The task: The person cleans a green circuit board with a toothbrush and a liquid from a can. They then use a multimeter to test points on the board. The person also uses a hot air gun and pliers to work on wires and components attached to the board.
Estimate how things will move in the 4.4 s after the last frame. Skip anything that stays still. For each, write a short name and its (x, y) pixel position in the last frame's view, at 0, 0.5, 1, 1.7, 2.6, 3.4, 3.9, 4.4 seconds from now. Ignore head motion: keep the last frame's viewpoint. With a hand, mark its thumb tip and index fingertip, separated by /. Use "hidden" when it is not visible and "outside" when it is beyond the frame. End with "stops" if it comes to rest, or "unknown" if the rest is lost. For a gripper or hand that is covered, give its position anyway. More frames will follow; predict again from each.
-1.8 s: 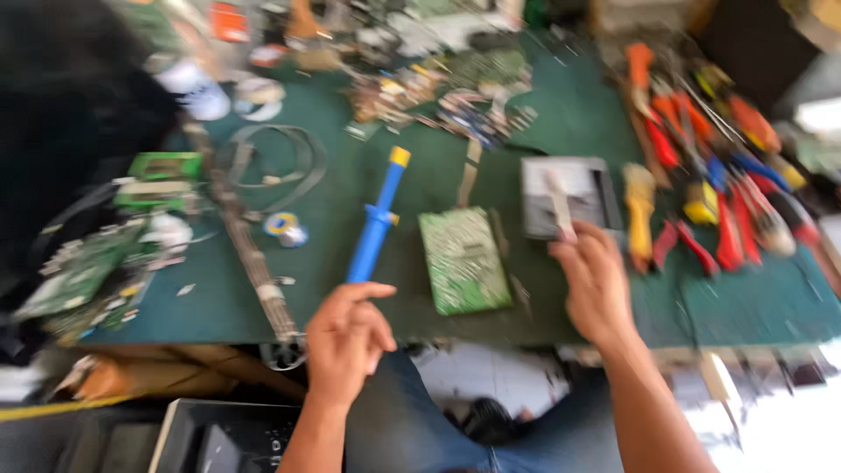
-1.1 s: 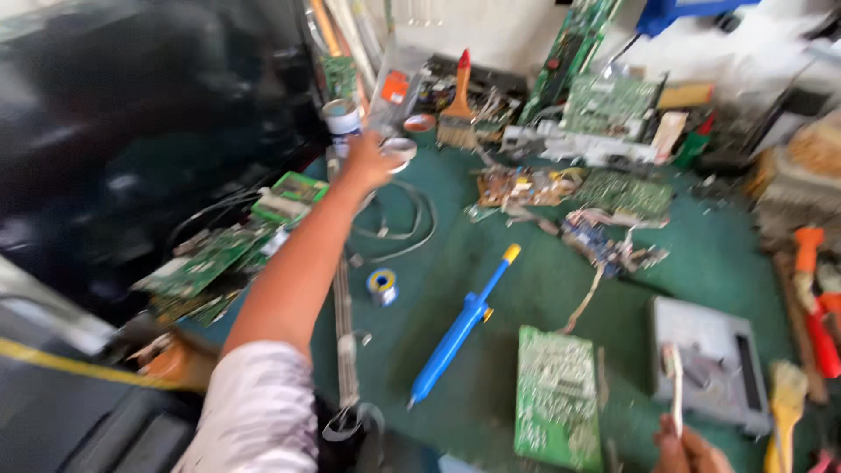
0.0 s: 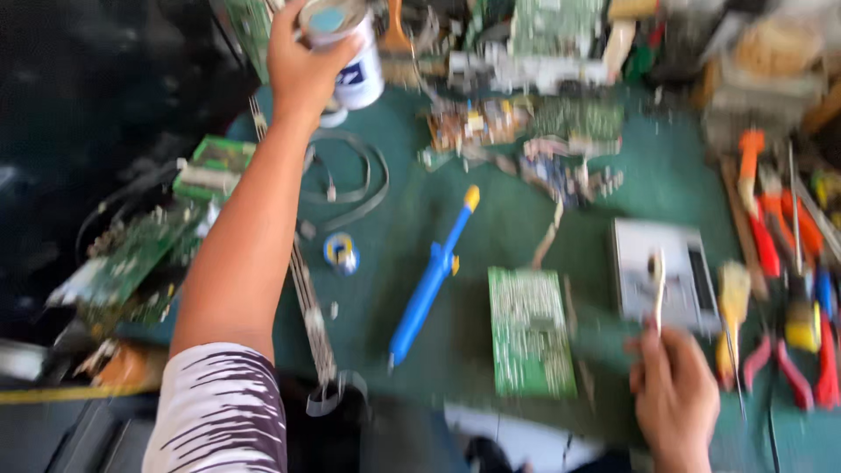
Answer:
white can with blue label: (344, 55) (491, 329) (522, 370) (522, 393) (520, 391) (498, 364) (384, 96) (402, 129)
pink and white toothbrush: (657, 310) (662, 371) (644, 421) (602, 429) (571, 427) (599, 428) hidden hidden
left hand: (357, 44)/outside (477, 333)/(473, 223) (503, 403)/(528, 306) (490, 422)/(543, 334) (485, 417)/(544, 337) (501, 370)/(504, 280) (398, 69)/(337, 30) (444, 108)/(400, 72)
right hand: (653, 336)/(637, 341) (670, 419)/(657, 411) outside/(656, 445) outside/(616, 454) (585, 471)/(582, 451) (609, 472)/(604, 443) unknown

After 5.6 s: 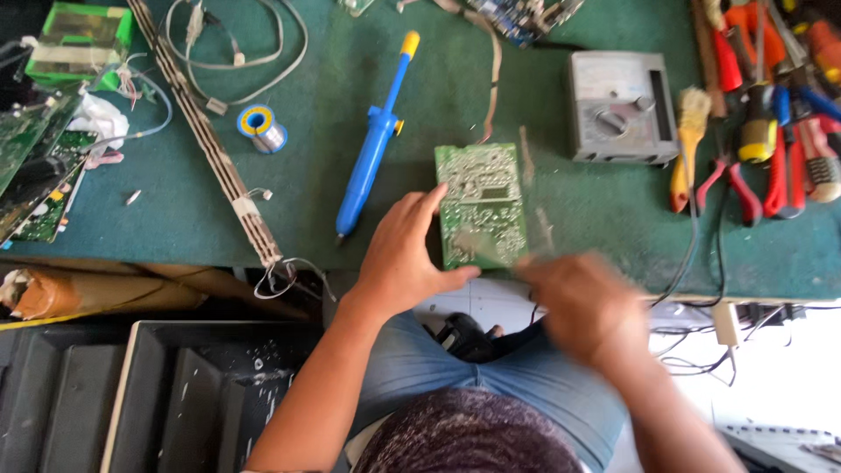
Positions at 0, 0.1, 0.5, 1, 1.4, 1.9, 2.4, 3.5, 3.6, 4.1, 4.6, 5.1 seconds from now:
pink and white toothbrush: (510, 260) (535, 227) (539, 214) (527, 189) (503, 230) (516, 213) (561, 233) (537, 211) (488, 270) (748, 170) stops
left hand: (475, 281)/(445, 190) (476, 281)/(445, 190) (474, 282)/(447, 190) (472, 284)/(449, 190) (472, 283)/(448, 190) (475, 279)/(449, 190) (475, 276)/(451, 189) (483, 277)/(462, 186) (469, 282)/(452, 197) (474, 297)/(439, 195) unknown
right hand: (540, 280)/(534, 276) (553, 260)/(548, 259) (540, 247)/(554, 262) (542, 226)/(547, 225) (531, 232)/(522, 228) (536, 232)/(526, 227) (575, 261)/(575, 264) (565, 233)/(579, 243) (548, 290)/(527, 270) outside (572, 355)/(594, 335) (615, 394)/(575, 407)

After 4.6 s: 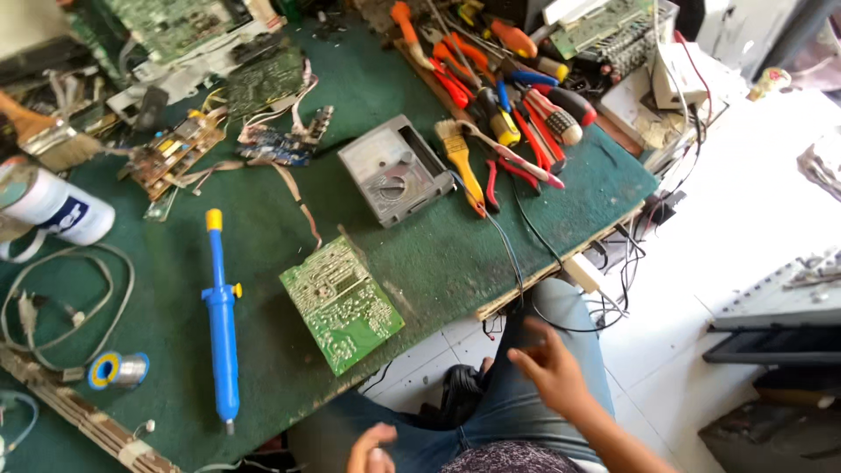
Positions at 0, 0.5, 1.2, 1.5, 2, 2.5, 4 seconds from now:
red multimeter probe: hidden hidden (425, 456) outside outside (253, 360) (287, 334)
black multimeter probe: hidden hidden outside outside (627, 285) (413, 321) (386, 304)
right hand: (511, 360)/(522, 328) (508, 401)/(499, 428) (470, 452)/(446, 409) (452, 469)/(431, 463) (651, 297)/(605, 263) (399, 325)/(385, 318) (365, 311)/(370, 306)

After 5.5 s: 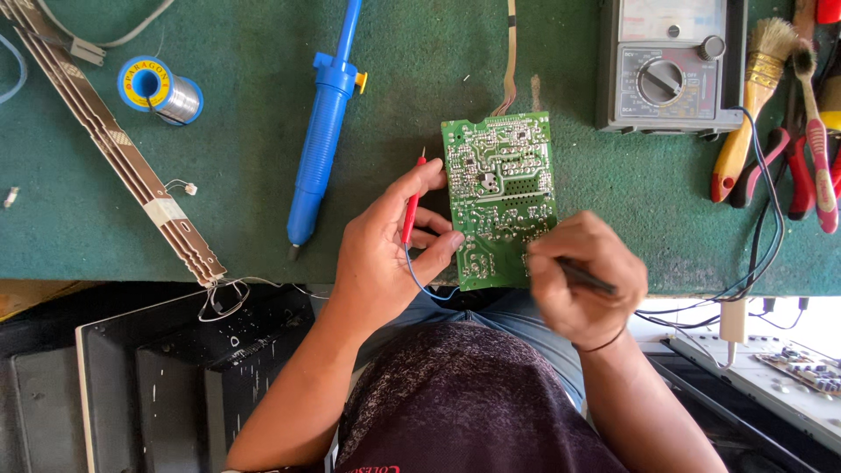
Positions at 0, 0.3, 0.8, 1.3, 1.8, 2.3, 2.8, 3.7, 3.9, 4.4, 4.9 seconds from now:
black multimeter probe: (578, 273) (567, 272) (578, 265) (583, 264) (553, 292) (541, 291) (543, 291) (540, 287) (540, 287) (630, 287) (574, 275)
right hand: (533, 256)/(529, 258) (531, 252)/(527, 257) (540, 250)/(534, 254) (546, 250)/(539, 253) (527, 272)/(533, 269) (516, 263)/(522, 267) (514, 263)/(520, 269) (515, 264)/(518, 268) (517, 264)/(519, 267) (603, 274)/(612, 271) (540, 263)/(537, 263)

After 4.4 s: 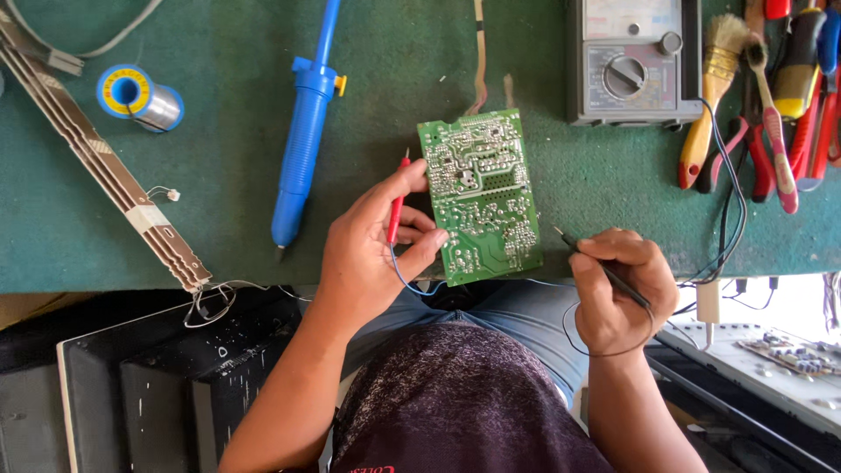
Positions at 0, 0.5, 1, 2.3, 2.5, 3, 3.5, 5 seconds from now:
red multimeter probe: (397, 202) (397, 203) (397, 201) (409, 205) (411, 206) stops
black multimeter probe: (607, 272) (552, 261) (557, 263) (571, 202) (569, 202) (565, 197) (567, 199) (549, 264)
left hand: (442, 241)/(424, 175) (441, 240)/(424, 176) (441, 240)/(424, 175) (480, 290)/(429, 173) (479, 286)/(431, 174) (482, 283)/(434, 175) stops
right hand: (581, 261)/(590, 257) (519, 252)/(517, 252) (523, 250)/(520, 253) (540, 217)/(530, 220) (538, 220)/(527, 221) (536, 217)/(526, 219) (534, 222)/(524, 221) (528, 259)/(526, 252)

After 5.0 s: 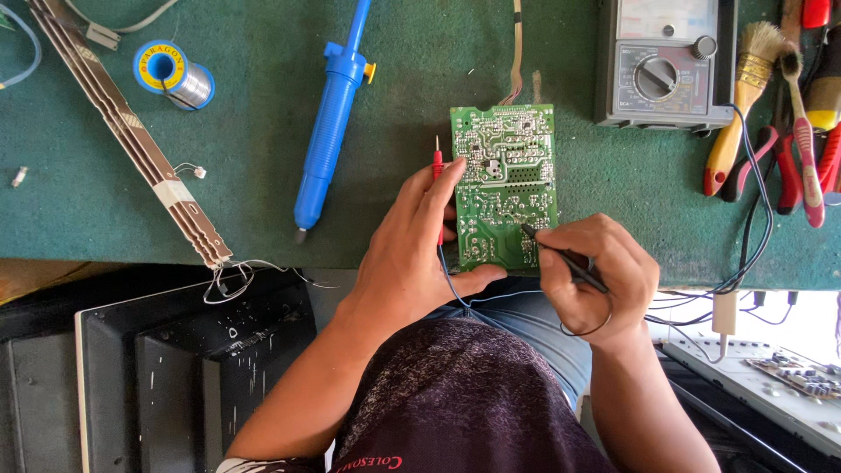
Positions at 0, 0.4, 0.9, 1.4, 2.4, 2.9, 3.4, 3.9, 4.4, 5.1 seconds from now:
green circuit board with orange component side and ribbon cable: (506, 188) (506, 189) (504, 190) (505, 186) (519, 191) (539, 164) (520, 214) (562, 250) (553, 275) (574, 321)
left hand: (503, 279)/(463, 168) (504, 278)/(464, 166) (502, 279)/(464, 167) (501, 277)/(462, 164) (422, 193)/(427, 126) (435, 141)/(435, 57) (286, 206)/(427, 50) (323, 267)/(477, 135) (407, 458)/(540, 290) outside/(610, 420)
right hand: (548, 253)/(546, 247) (529, 250)/(527, 252) (536, 241)/(532, 240) (539, 242)/(532, 241) (564, 291)/(577, 266) (571, 290)/(579, 267) (524, 326)/(673, 228) (513, 313)/(659, 216) (521, 310)/(602, 248) (536, 320)/(598, 275)

